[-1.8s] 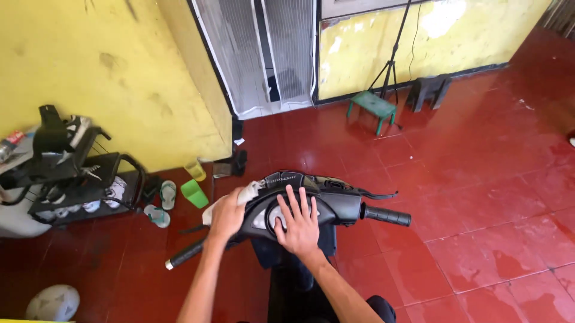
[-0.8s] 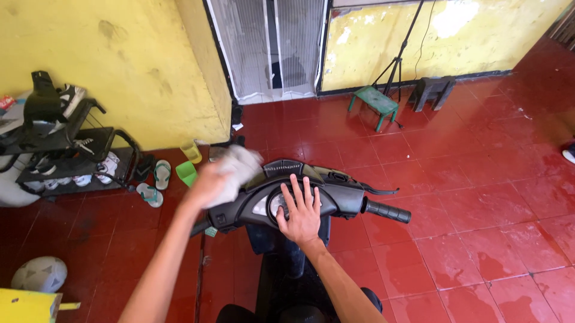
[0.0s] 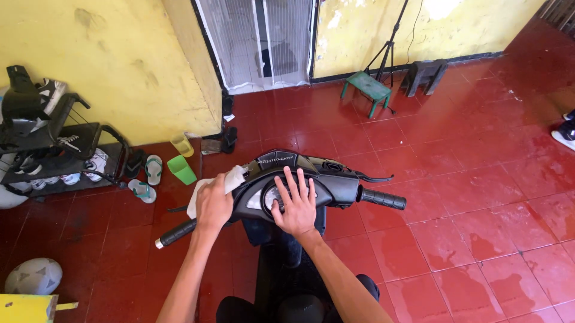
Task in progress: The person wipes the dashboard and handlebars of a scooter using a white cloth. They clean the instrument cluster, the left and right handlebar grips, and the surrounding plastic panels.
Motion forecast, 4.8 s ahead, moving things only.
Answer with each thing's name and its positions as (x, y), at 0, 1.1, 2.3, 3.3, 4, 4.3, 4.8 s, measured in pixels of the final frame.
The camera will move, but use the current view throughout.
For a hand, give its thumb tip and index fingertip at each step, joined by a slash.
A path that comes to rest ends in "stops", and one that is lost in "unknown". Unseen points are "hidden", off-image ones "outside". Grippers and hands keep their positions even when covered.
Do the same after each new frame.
white cloth: (216, 188) (195, 167) (155, 191) (266, 218) (256, 263) (310, 223) (369, 221)
left hand: (229, 188)/(225, 175) (194, 177)/(186, 164) (141, 176)/(150, 185) (204, 217)/(207, 207) (202, 205)/(203, 191) (234, 198)/(224, 182) (233, 198)/(226, 184)
right hand: (274, 198)/(275, 173) (277, 197)/(279, 173) (274, 199)/(275, 175) (262, 225)/(259, 218) (269, 255)/(275, 251) (319, 219)/(320, 217) (366, 220)/(368, 223)

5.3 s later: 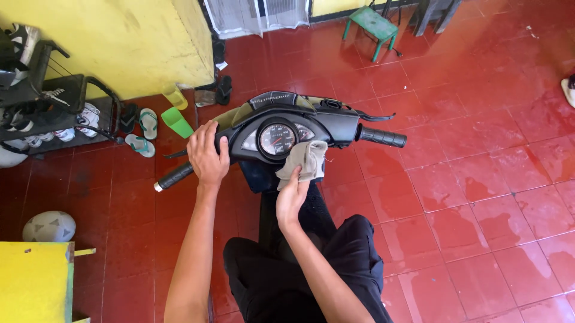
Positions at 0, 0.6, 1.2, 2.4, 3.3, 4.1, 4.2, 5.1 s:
white cloth: (303, 162) (334, 156) (323, 174) (295, 143) (279, 133) (370, 120) (343, 124) (438, 151)
left hand: (224, 136)/(218, 121) (224, 136)/(218, 122) (226, 136)/(220, 121) (225, 138)/(219, 123) (223, 137)/(217, 122) (270, 125)/(266, 108) (273, 126)/(268, 107) (274, 126)/(269, 100)
right hand: (294, 162)/(302, 159) (323, 164)/(329, 156) (330, 172)/(335, 168) (289, 161)/(288, 133) (276, 153)/(262, 124) (362, 137)/(360, 122) (335, 142)/(332, 110) (417, 157)/(439, 153)

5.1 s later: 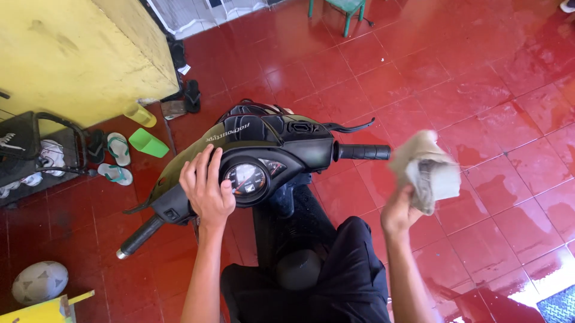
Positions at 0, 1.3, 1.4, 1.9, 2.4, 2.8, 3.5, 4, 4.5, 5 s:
white cloth: (427, 170) (335, 120) (340, 113) (289, 170) (279, 203) (265, 251) (262, 248) (217, 236) stops
left hand: (230, 184)/(221, 148) (230, 177)/(224, 142) (230, 179)/(224, 144) (234, 185)/(225, 151) (215, 201)/(217, 172) (219, 253)/(231, 230) (245, 251)/(259, 239) (204, 249)/(220, 221) (205, 246)/(215, 217) (208, 252)/(216, 219)
right hand: (403, 179)/(428, 172) (342, 119)/(342, 117) (351, 110)/(351, 105) (298, 168)/(280, 153) (296, 215)/(274, 187) (275, 232)/(272, 229) (271, 244)/(271, 232) (232, 300)/(229, 255) (248, 276)/(229, 258) (245, 305)/(235, 265)

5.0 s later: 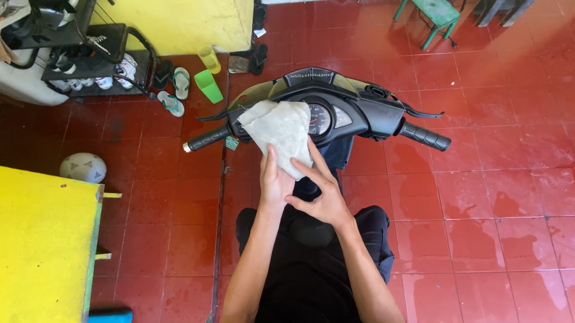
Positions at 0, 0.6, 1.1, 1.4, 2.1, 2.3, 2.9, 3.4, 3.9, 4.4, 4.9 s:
white cloth: (279, 133) (275, 138) (267, 136) (261, 136) (250, 115) (278, 125) (233, 135) (256, 122) (234, 150) (248, 126) (197, 148)
left hand: (269, 147)/(280, 128) (259, 147)/(272, 132) (261, 142)/(267, 132) (252, 142)/(259, 133) (264, 131)/(255, 114) (294, 142)/(286, 118) (249, 150)/(235, 135) (263, 138)/(265, 119) (234, 148)/(224, 140) (253, 144)/(256, 121) (201, 146)/(189, 136)
right hand: (284, 199)/(291, 160) (294, 186)/(287, 169) (275, 196)/(281, 168) (278, 181)/(279, 167) (330, 142)/(324, 145) (334, 122)/(335, 107) (326, 129)/(328, 107) stops

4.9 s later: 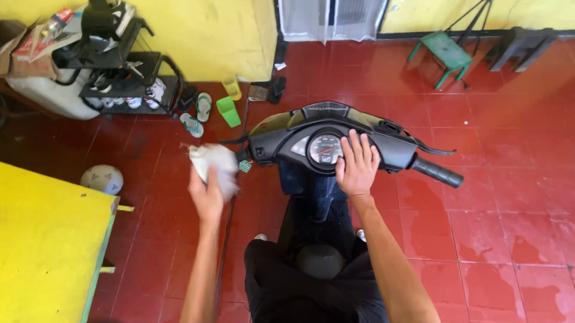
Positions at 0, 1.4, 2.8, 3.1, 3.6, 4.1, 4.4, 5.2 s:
white cloth: (216, 169) (209, 117) (423, 163) (373, 160) (343, 145) (350, 167) (352, 181) (340, 143)
left hand: (220, 166)/(209, 157) (204, 114)/(199, 111) (299, 136)/(292, 121) (300, 135)/(293, 121) (302, 138)/(294, 121) (301, 140)/(294, 122) stops
right hand: (338, 157)/(341, 136) (339, 162)/(341, 139) (407, 171)/(417, 164) (357, 172)/(365, 148) (343, 158)/(345, 128) (348, 182)/(349, 156) (358, 195)/(361, 175) (335, 159)/(324, 130)

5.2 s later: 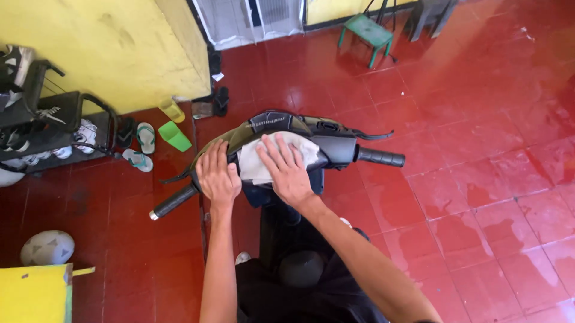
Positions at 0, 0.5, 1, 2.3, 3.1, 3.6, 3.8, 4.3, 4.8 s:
white cloth: (277, 156) (292, 161) (298, 215) (283, 243) (287, 246) (292, 241) (291, 250) (298, 201) (296, 214)
left hand: (234, 167)/(225, 143) (232, 167)/(225, 145) (233, 169)/(220, 143) (286, 249)/(276, 219) (272, 248)/(280, 215) (282, 234)/(287, 209) (283, 239)/(278, 199) (279, 224)/(282, 207) (289, 227)/(284, 207)
right hand: (277, 172)/(257, 148) (300, 180)/(284, 152) (312, 201)/(310, 195) (285, 247)/(300, 229) (301, 246)/(298, 240) (294, 220)/(307, 197) (290, 228)/(294, 223) (313, 181)/(313, 184) (295, 188)/(293, 187)

